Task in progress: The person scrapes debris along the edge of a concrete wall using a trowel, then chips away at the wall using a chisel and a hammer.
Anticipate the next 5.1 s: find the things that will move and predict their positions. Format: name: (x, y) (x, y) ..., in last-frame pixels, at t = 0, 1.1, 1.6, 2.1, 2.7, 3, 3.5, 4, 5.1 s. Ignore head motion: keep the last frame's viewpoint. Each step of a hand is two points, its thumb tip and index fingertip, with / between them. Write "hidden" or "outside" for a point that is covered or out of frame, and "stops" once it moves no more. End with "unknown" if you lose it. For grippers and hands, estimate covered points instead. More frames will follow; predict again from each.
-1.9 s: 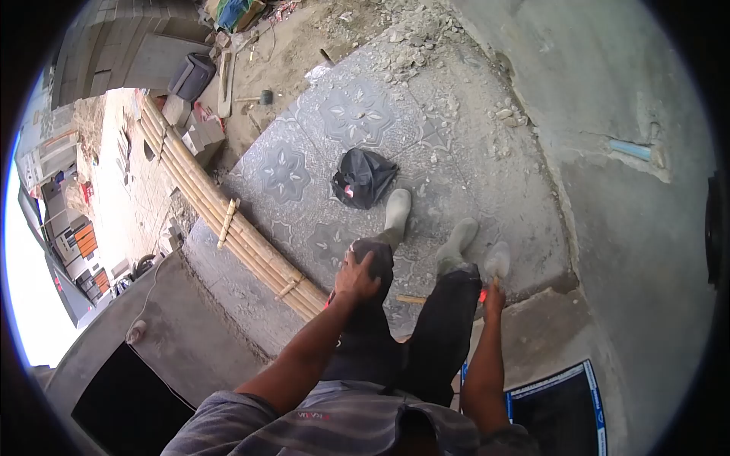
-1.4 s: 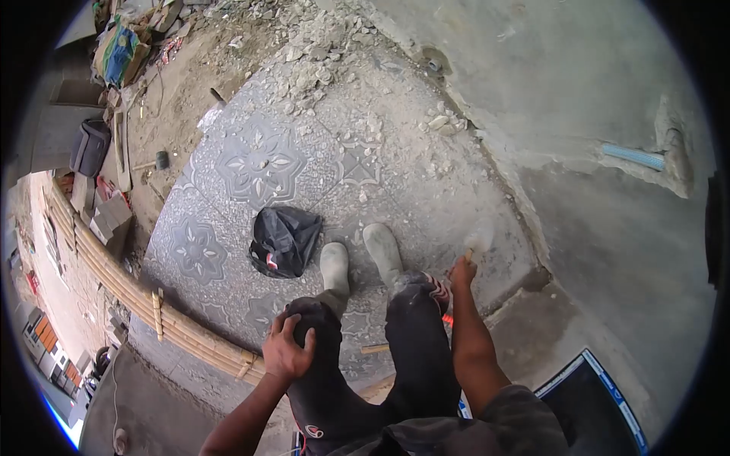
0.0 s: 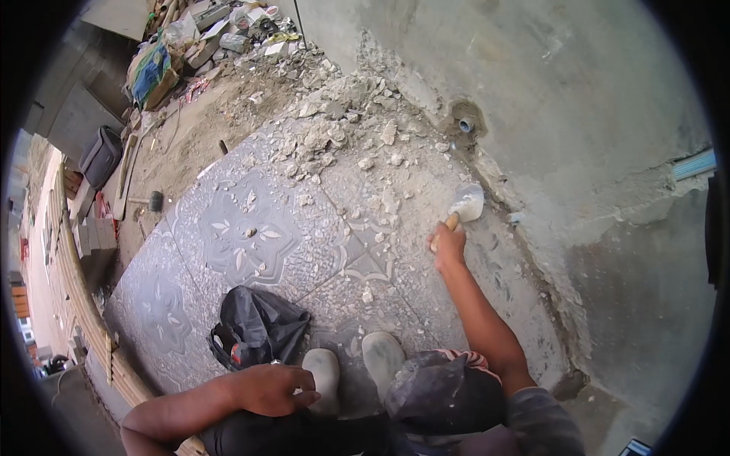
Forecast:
metal trowel with wooden handle: (464, 209) (348, 62) (401, 190) (324, 82) (320, 306) (254, 243) (261, 197) (205, 254) (287, 209)
left hand: (316, 401)/(313, 391) (286, 350)/(296, 349) (314, 354)/(327, 350) (290, 363)/(299, 359) (321, 375)/(325, 368) (313, 385)/(315, 377) (310, 387)/(312, 382) (317, 383)/(321, 378) (324, 373)/(329, 370)
right hand: (434, 221)/(440, 215) (342, 86)/(350, 81) (375, 219)/(382, 216) (292, 87)/(294, 88) (358, 304)/(347, 292) (280, 242)/(280, 234) (277, 201)/(281, 198) (226, 257)/(224, 252) (328, 209)/(315, 196)

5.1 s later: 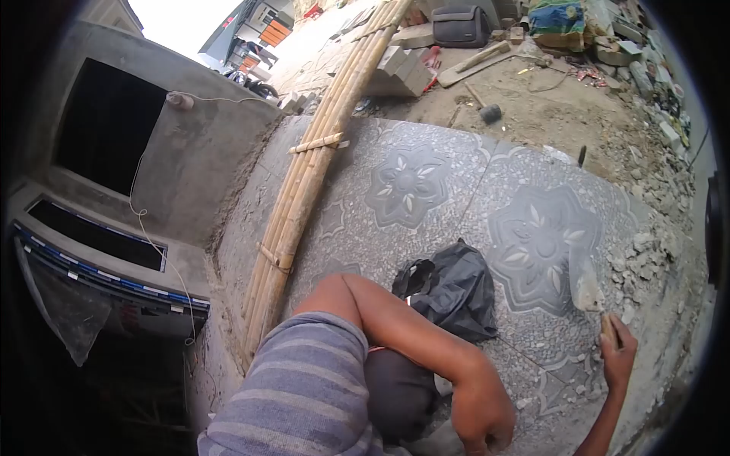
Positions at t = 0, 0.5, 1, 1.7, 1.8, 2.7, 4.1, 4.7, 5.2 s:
metal trowel with wooden handle: (591, 294) (611, 285) (629, 277) (681, 231) (676, 238) (700, 283) (522, 434) outside outside
left hand: outside/(469, 453) outside/(478, 443) outside/(489, 455) (476, 453)/(480, 445) (480, 450)/(481, 444) (495, 451)/(496, 445) outside outside outside
right hand: (604, 341)/(611, 318) (696, 276)/(698, 272) (639, 304)/(645, 288) (679, 250)/(682, 246) (680, 266)/(684, 256) (696, 322)/(700, 312) outside/(551, 444) outside outside

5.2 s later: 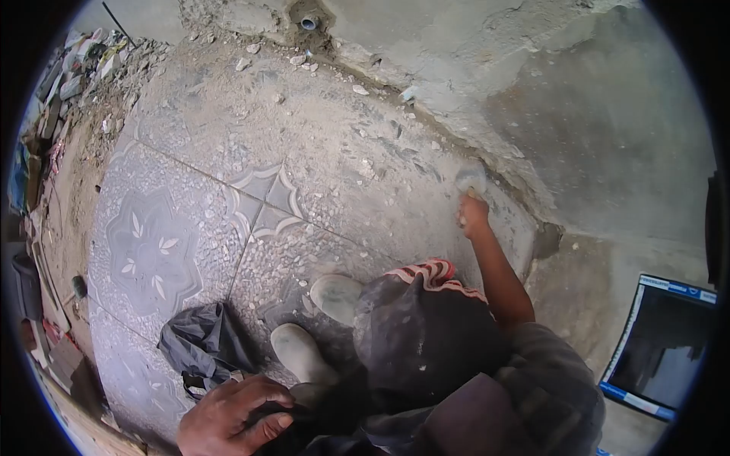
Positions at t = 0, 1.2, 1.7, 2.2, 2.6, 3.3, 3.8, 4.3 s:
metal trowel with wooden handle: (471, 185) (391, 131) (332, 107) (355, 108) (241, 75) (324, 85) (395, 163) (347, 117)
left hand: (286, 418)/(291, 404) (293, 416)/(296, 398) (300, 413)/(298, 394) (296, 408)/(298, 385) (293, 406)/(295, 386) (279, 396)/(282, 378) (281, 405)/(282, 386) (288, 413)/(286, 392)
right hand: (459, 195)/(461, 197) (375, 141)/(379, 143) (313, 131)/(320, 129) (323, 118)/(328, 118) (218, 103)/(226, 97) (307, 132)/(325, 107) (376, 195)/(378, 195) (319, 140)/(325, 141)

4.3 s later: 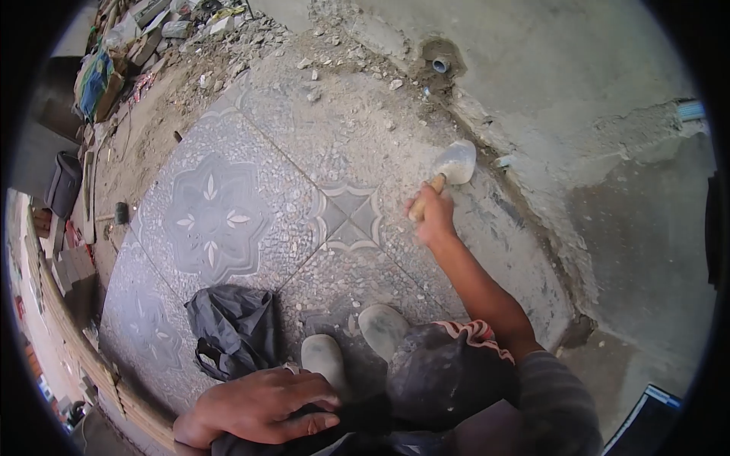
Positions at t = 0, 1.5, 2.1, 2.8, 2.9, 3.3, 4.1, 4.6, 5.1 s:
metal trowel with wooden handle: (452, 169) (341, 63) (336, 50) (320, 26) (332, 29) (344, 48) (294, 39) (402, 144) (297, 59)
left hand: (331, 423)/(334, 404) (311, 368)/(320, 360) (286, 365)/(299, 354) (304, 352)/(312, 346) (307, 354)/(315, 347) (309, 349)/(318, 340) (311, 353)/(321, 350) (305, 358)/(316, 348) (319, 369)/(326, 359)
right hand: (422, 181)/(425, 183) (307, 57)/(311, 60) (338, 72)/(346, 63) (324, 46)/(328, 44) (329, 48)/(336, 45) (338, 70)/(346, 62) (284, 52)/(280, 54) (403, 185)/(398, 183) (283, 71)/(282, 80)

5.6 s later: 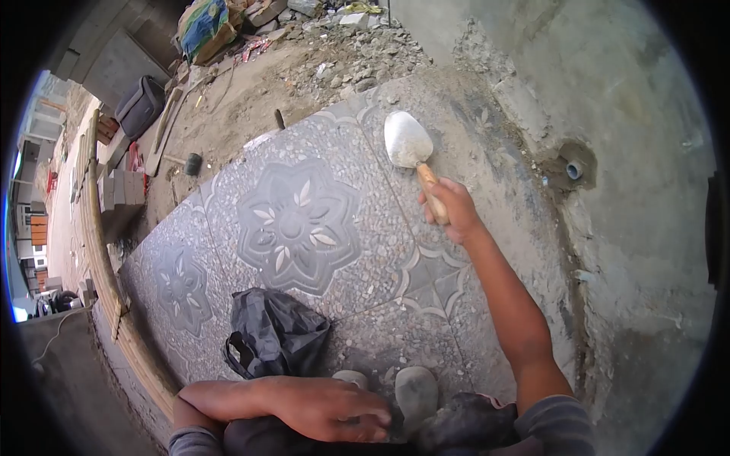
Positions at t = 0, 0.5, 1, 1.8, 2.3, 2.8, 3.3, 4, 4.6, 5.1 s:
metal trowel with wooden handle: (412, 148) (420, 96) (457, 80) (526, 320) (450, 231) (550, 386) (505, 252) (417, 256) (408, 376) (416, 350)
left hand: (374, 437)/(382, 425) (364, 432)/(371, 421) (361, 431)/(372, 422) (352, 421)/(361, 412) (358, 448)/(367, 434) outside/(376, 453) outside outside outside outside
right hand: (430, 185)/(421, 185) (446, 112)/(434, 112) (449, 88)/(442, 97) (500, 358)/(503, 357) (427, 267)/(431, 267) (531, 387)/(530, 388) (484, 311)/(485, 304) (416, 301)/(421, 294) (449, 372)/(444, 366) (452, 337)/(449, 336)

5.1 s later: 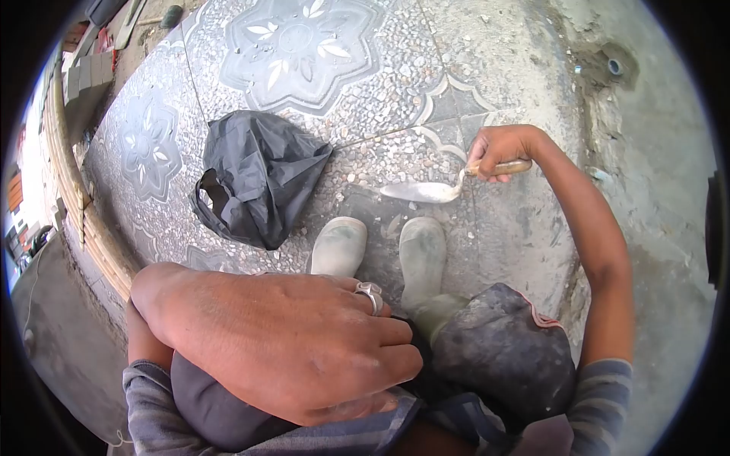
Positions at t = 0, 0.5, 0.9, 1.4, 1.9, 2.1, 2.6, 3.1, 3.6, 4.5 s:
metal trowel with wooden handle: (439, 190) (432, 99) (390, 155) (429, 198) (542, 69) (536, 116) outside (542, 66) outside (502, 210)
left hand: (382, 406)/(387, 371) (377, 405)/(379, 370) (382, 403)/(383, 371) (388, 411)/(401, 376) (399, 407)/(412, 373) (407, 387)/(416, 353) (400, 352)/(406, 327) (430, 302)/(425, 286) (398, 292)/(411, 274) (527, 204)/(532, 199)
right hand: (486, 179)/(479, 179) (480, 117)/(474, 117) (431, 152)/(431, 155) (476, 189)/(469, 188) (518, 93)/(518, 89) (519, 110)/(512, 114) outside (519, 74)/(517, 74) outside (497, 269)/(504, 249)

